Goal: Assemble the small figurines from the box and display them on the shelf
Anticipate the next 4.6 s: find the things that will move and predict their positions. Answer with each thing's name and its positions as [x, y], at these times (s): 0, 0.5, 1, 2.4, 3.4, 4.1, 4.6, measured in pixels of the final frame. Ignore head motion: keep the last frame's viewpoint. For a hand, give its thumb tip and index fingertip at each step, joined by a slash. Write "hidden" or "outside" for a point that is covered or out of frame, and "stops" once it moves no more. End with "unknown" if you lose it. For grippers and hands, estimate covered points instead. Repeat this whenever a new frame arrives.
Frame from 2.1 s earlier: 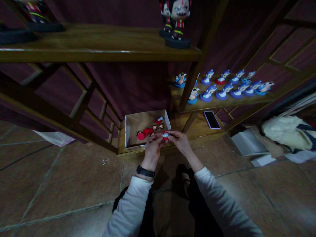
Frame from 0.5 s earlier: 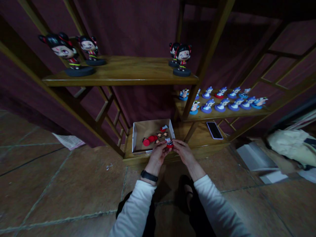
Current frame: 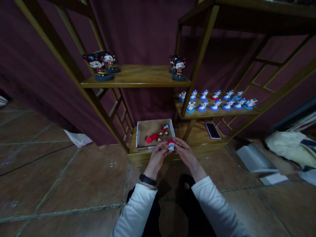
small white cat figurine with red base: [171, 145] [172, 164] [168, 167] [181, 169] [173, 166] stops
left hand: [169, 146]/[168, 143] [171, 163]/[170, 162] [168, 164]/[166, 164] [177, 176]/[177, 164] [172, 169]/[169, 165] [172, 169]/[171, 164] [171, 167]/[169, 166]
right hand: [176, 146]/[175, 139] [176, 163]/[174, 158] [173, 168]/[171, 163] [181, 174]/[179, 165] [178, 168]/[178, 164] [177, 170]/[176, 164] [177, 172]/[176, 165]

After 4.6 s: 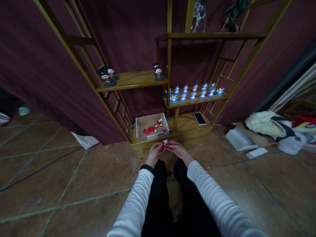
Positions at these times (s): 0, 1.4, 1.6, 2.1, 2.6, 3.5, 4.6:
left hand: [163, 144]/[162, 145] [165, 146]/[165, 146] [164, 145]/[162, 145] [166, 147]/[163, 146] [165, 146]/[163, 146] [165, 146]/[165, 145] [169, 150]/[168, 145]

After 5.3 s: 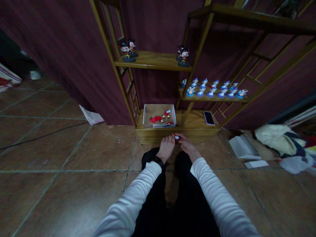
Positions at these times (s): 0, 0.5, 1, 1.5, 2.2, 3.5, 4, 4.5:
small white cat figurine with red base: [177, 138] [177, 139] [174, 137] [175, 136] [173, 138] [172, 137] [170, 132] [164, 114]
left hand: [173, 142]/[175, 135] [172, 143]/[175, 136] [173, 142]/[173, 137] [174, 139]/[175, 138] [174, 139]/[173, 138] [174, 142]/[172, 136] [172, 137]/[172, 132] [169, 121]/[164, 117]

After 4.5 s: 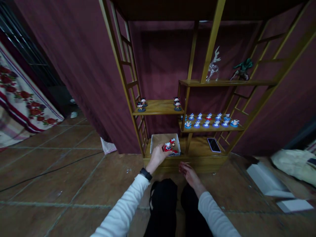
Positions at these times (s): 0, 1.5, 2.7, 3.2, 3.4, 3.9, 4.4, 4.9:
small white cat figurine with red base: [167, 146] [179, 169] [178, 165] stops
left hand: [171, 152]/[168, 148] [175, 173]/[179, 167] [178, 167]/[178, 166] stops

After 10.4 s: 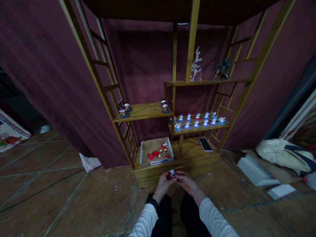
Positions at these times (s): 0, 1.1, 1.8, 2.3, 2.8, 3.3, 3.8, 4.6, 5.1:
small white cat figurine with red base: [172, 174] [154, 134] [154, 122] [170, 162] [173, 173] [174, 174] [176, 176] [177, 180] [173, 175]
left hand: [177, 180]/[175, 176] [158, 139]/[156, 134] [160, 126]/[158, 122] [176, 169]/[173, 164] [175, 176]/[175, 173] [174, 178]/[174, 171] [174, 180]/[174, 173] [173, 184]/[175, 174] [175, 181]/[175, 180]

